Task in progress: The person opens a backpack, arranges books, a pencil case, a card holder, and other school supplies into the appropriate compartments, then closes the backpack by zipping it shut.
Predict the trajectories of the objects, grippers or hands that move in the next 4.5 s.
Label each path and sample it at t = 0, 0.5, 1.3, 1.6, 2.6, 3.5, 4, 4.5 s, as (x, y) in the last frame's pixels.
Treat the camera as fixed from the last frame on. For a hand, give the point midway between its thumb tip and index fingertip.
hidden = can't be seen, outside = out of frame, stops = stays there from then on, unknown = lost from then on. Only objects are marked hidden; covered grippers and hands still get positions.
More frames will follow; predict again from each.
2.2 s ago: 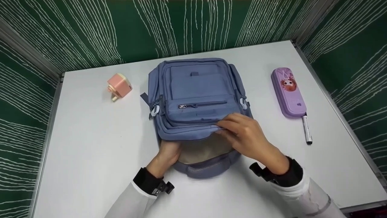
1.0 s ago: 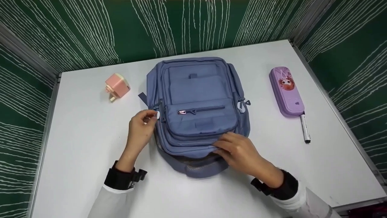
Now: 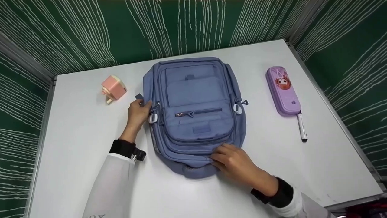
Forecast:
left hand: (156, 100) (156, 104) (157, 122) (159, 127) (163, 134) (173, 152) (179, 158) (185, 161)
right hand: (219, 159) (220, 160) (240, 155) (244, 151) (251, 141) (256, 118) (252, 108) (247, 101)

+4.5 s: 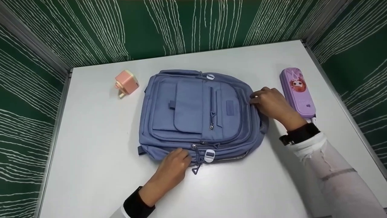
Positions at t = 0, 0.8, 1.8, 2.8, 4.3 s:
right hand: (259, 101) (254, 93) (227, 158) (216, 167) (265, 146)

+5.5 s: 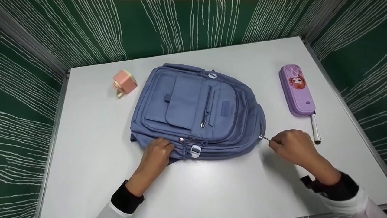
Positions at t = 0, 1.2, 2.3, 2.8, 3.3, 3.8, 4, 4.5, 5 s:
blue backpack: (197, 112) (201, 113) (204, 111) (204, 112) stops
left hand: (176, 147) (165, 120) (171, 106) (202, 155) (205, 159) (201, 161) (200, 161) (198, 160) (193, 161)
right hand: (281, 145) (247, 181) (212, 182) (215, 178) (229, 174) (249, 165) (254, 161) (268, 148) (278, 129)

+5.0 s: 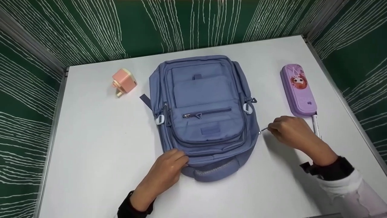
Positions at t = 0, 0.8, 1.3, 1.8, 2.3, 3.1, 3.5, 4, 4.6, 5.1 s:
left hand: (193, 162) (192, 163) (191, 165) (192, 164) (198, 163) (168, 110) (169, 112) (170, 111) (169, 115) (171, 124)
right hand: (279, 130) (275, 108) (269, 100) (265, 103) (228, 151) (220, 163) (220, 163) (220, 163) (225, 163) (239, 160)

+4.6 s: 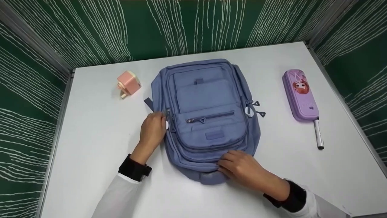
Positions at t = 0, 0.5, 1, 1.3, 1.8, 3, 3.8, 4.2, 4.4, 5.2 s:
left hand: (172, 117) (174, 126) (181, 135) (186, 143) (197, 154) (211, 170) (205, 160) (204, 159) stops
right hand: (227, 166) (241, 163) (257, 155) (264, 149) (271, 134) (265, 105) (258, 111) (223, 152) (219, 156) (226, 149)

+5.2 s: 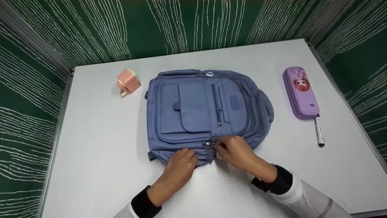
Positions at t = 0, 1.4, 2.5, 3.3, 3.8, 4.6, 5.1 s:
left hand: (202, 157) (196, 156) (192, 155) (180, 146) (175, 138) (170, 126) (170, 117)
right hand: (226, 147) (272, 131) (276, 118) (274, 140) (266, 151) (250, 164) (238, 169)

